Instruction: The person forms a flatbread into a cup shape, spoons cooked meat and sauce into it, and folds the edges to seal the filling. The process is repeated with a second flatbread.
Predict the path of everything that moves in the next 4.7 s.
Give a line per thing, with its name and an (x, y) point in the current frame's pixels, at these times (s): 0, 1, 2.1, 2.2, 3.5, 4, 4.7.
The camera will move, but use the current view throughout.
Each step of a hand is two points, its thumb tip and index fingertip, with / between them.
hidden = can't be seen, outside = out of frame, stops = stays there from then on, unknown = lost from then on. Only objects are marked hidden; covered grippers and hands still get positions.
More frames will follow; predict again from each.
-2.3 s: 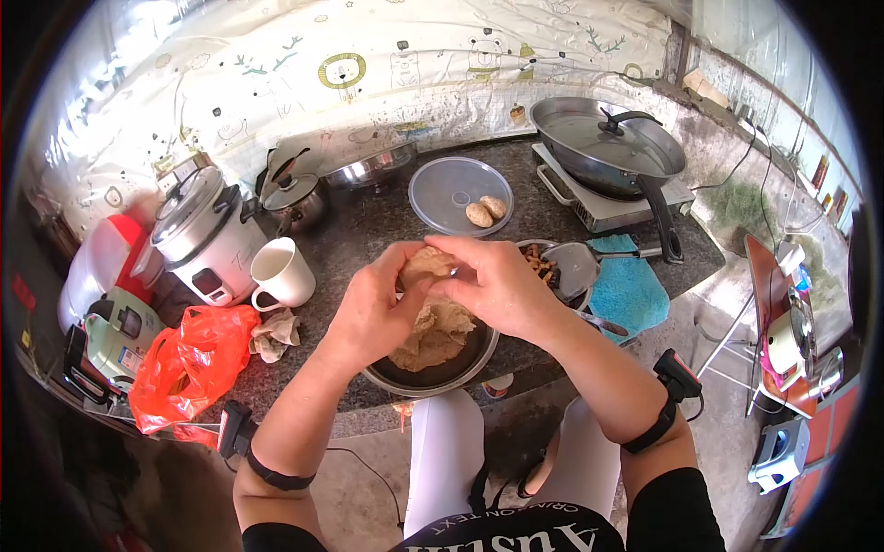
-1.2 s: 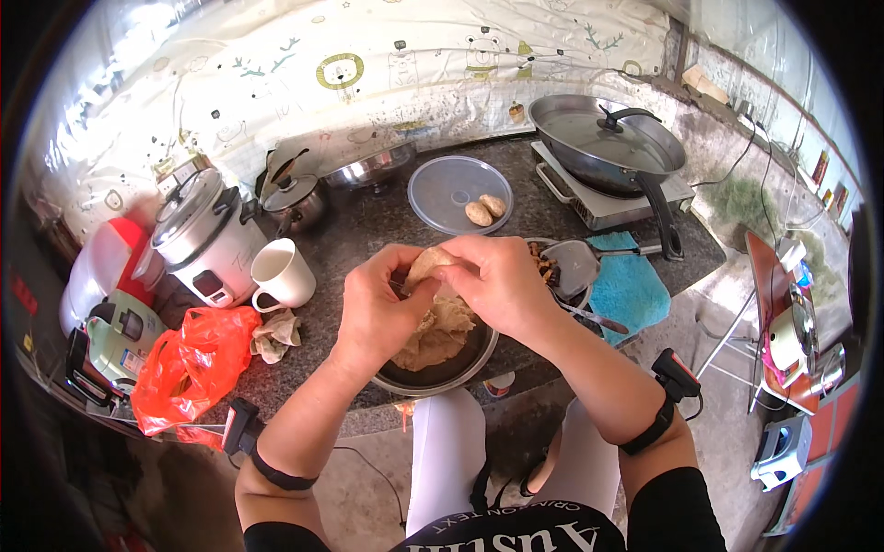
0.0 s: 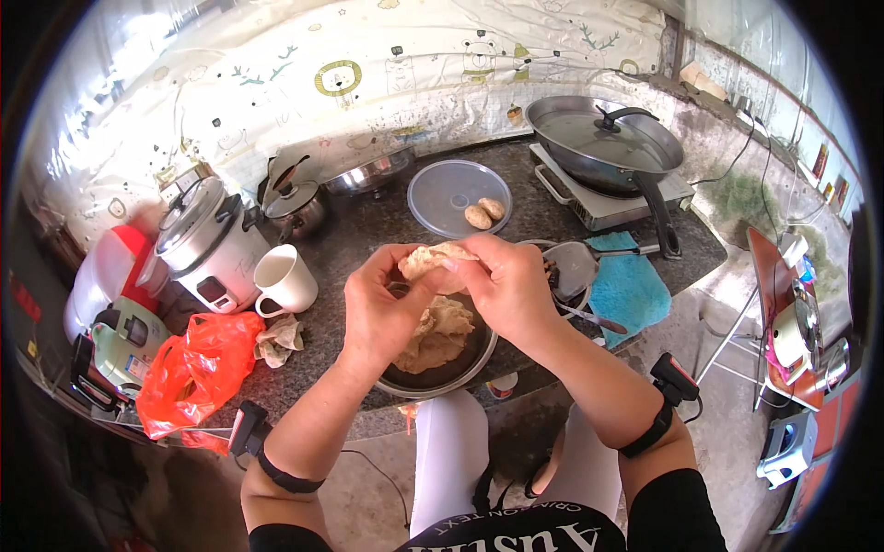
round piece of flatbread dough: (438, 262) (443, 268) (446, 271) (444, 271) (455, 273) (456, 270) (443, 293)
left hand: (436, 271)/(427, 261) (431, 273)/(426, 255) (436, 274)/(428, 238) (434, 273)/(425, 235) (440, 277)/(407, 196) (436, 275)/(405, 200) (429, 297)/(407, 223)
right hand: (448, 268)/(452, 248) (445, 267)/(441, 243) (455, 264)/(455, 248) (453, 264)/(453, 248) (454, 272)/(460, 257) (461, 263)/(462, 254) (448, 289)/(450, 274)

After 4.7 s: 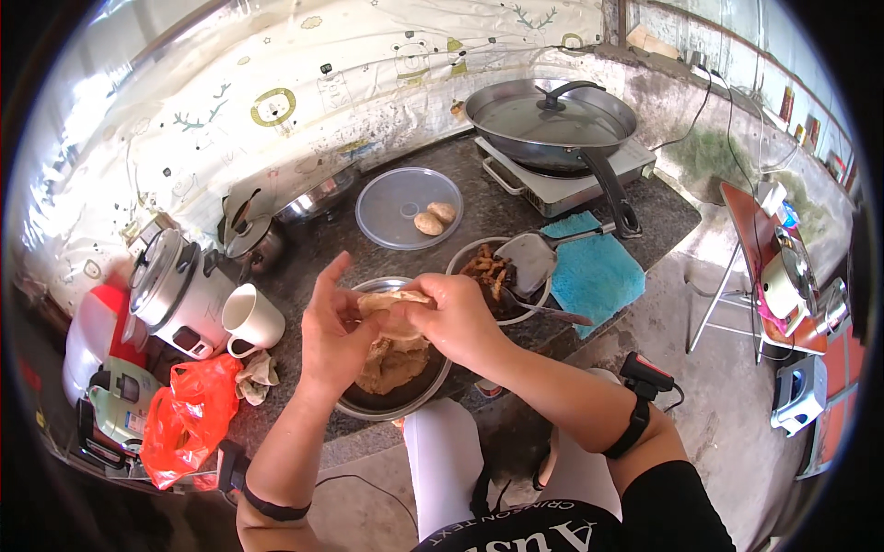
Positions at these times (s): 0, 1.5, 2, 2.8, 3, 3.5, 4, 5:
round piece of flatbread dough: (394, 312) (398, 303) (396, 305) (407, 296) (403, 295) (421, 284) (421, 299) (419, 284)
left hand: (380, 318)/(346, 248) (387, 303)/(378, 279) (385, 307)/(365, 254) (398, 300)/(381, 258) (380, 303)/(368, 253) (394, 301)/(368, 246) (402, 302)/(370, 235) (405, 275)/(384, 229)
right hand: (399, 307)/(399, 290) (404, 289)/(403, 281) (402, 300)/(399, 283) (416, 283)/(412, 277) (399, 287)/(400, 271) (419, 274)/(421, 262) (417, 289)/(419, 281) (413, 268)/(425, 263)

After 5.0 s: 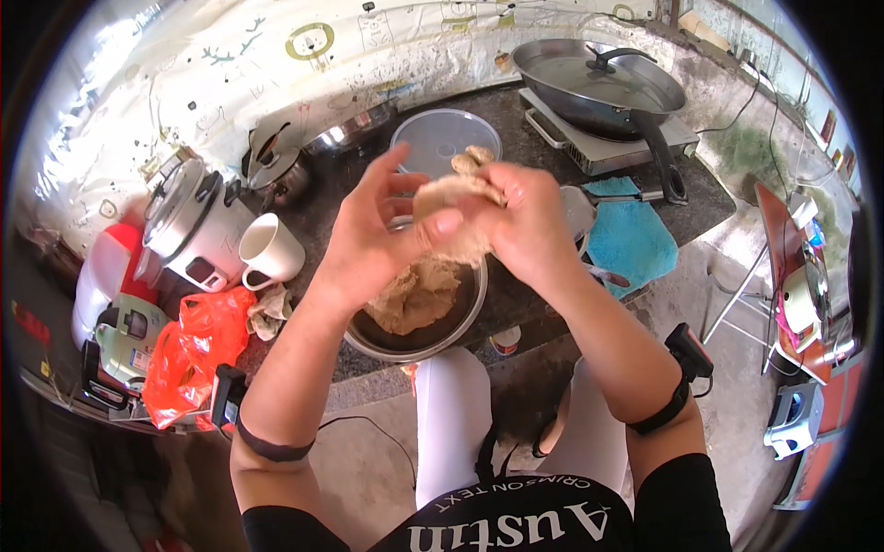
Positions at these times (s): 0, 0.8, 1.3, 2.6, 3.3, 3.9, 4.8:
round piece of flatbread dough: (457, 218) (443, 220) (460, 211) (477, 217) (475, 219) (477, 219) (470, 212)
metal spoon: (573, 261) (573, 261) (574, 246) (572, 234) (582, 251) (570, 232) (595, 235)
left hand: (444, 205)/(425, 158) (427, 196)/(456, 191) (443, 188)/(465, 189) (460, 190)/(481, 196) (459, 189)/(479, 197) (461, 192)/(483, 198) (455, 185)/(471, 191)
right hand: (453, 201)/(465, 197) (590, 242)/(613, 184) (583, 266)/(585, 251) (570, 205)/(581, 233) (593, 241)/(591, 256) (562, 210)/(572, 231) (633, 240)/(620, 245)

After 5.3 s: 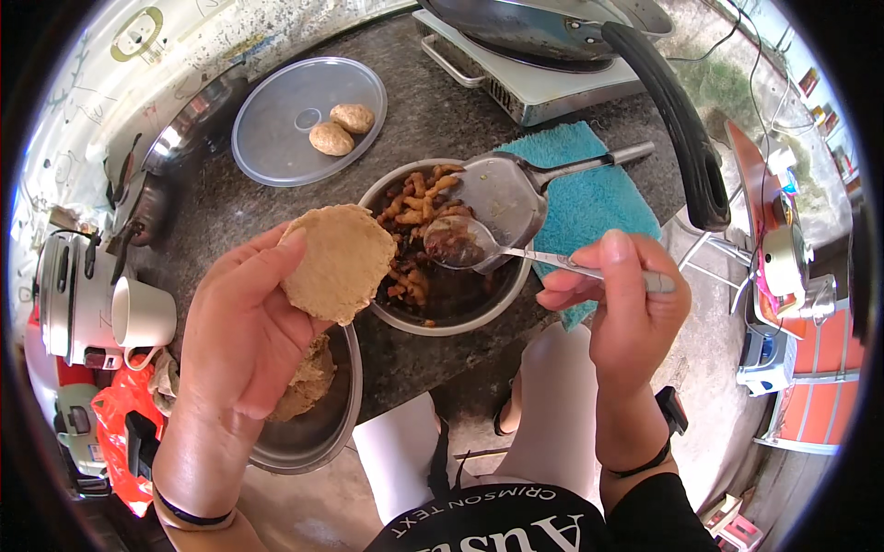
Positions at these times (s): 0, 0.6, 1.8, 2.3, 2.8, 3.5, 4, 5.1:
round piece of flatbread dough: (337, 262) (400, 282) (320, 276) (320, 275) (312, 276) (308, 274) (303, 275) hidden
metal spoon: (536, 257) (465, 308) (542, 246) (538, 263) (533, 275) (501, 271) (492, 269) (485, 268)
left hand: (291, 231)/(339, 220) (337, 241)/(403, 234) (262, 232)/(333, 232) (260, 230)/(329, 228) (252, 233)/(319, 224) (244, 233)/(309, 222) (240, 236)/(305, 224) unknown
right hand: (613, 238)/(581, 256) (512, 460)/(533, 363) (615, 197)/(585, 234) (603, 226)/(577, 255) (613, 247)/(576, 273) (575, 250)/(543, 270) (567, 262)/(535, 273) (552, 218)/(520, 258)

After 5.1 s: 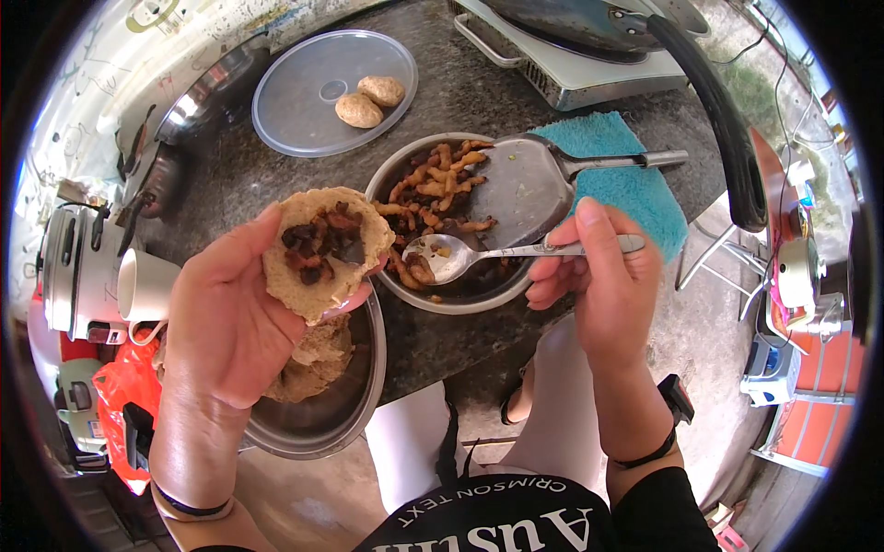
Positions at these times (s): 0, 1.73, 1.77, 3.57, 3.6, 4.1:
round piece of flatbread dough: hidden (326, 255) (326, 255) (350, 248) (351, 246) (397, 259)
metal spoon: (519, 251) (532, 279) (532, 279) (511, 270) (512, 267) (572, 216)
right hand: (591, 204)/(555, 243) (587, 251)/(559, 274) (585, 261)/(558, 281) (569, 232)/(535, 263) (574, 230)/(540, 260) (679, 197)/(634, 222)

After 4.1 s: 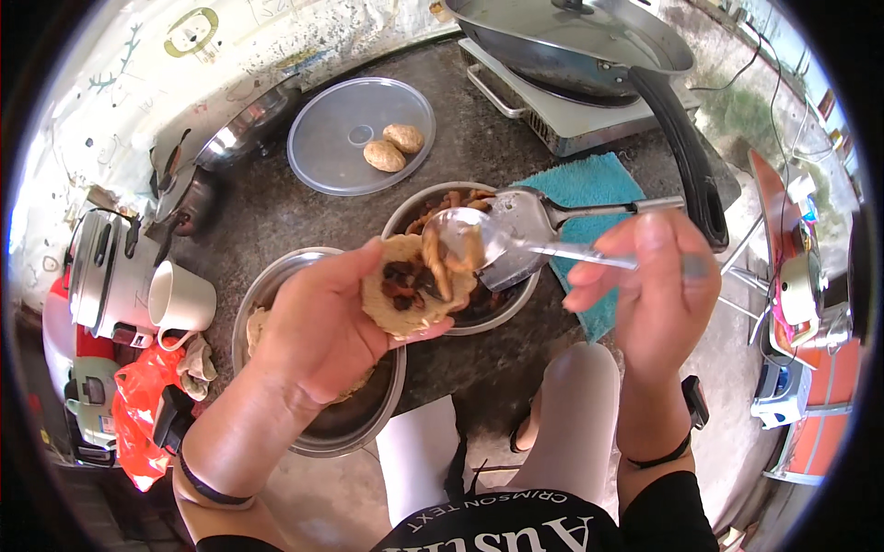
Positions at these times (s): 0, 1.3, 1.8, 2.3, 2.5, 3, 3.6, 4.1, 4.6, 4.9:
round piece of flatbread dough: (417, 286) (382, 273) (382, 276) (382, 277) (383, 278) (385, 279) (384, 282) (388, 281) (419, 279) (412, 282)
metal spoon: (555, 250) (512, 308) (508, 317) (533, 280) (546, 265) (501, 263) (513, 305) (558, 276) (493, 285) (489, 289)
left hand: (370, 237)/(428, 242) (331, 219)/(393, 233) stops
right hand: (642, 229)/(607, 252) (525, 379)/(533, 331) (511, 388)/(524, 344) (574, 257)/(556, 271) (587, 201)/(574, 231) (502, 203)/(512, 240) (540, 301)/(530, 310) (607, 279)/(596, 287) (501, 406)/(541, 338) (496, 402)/(532, 338)

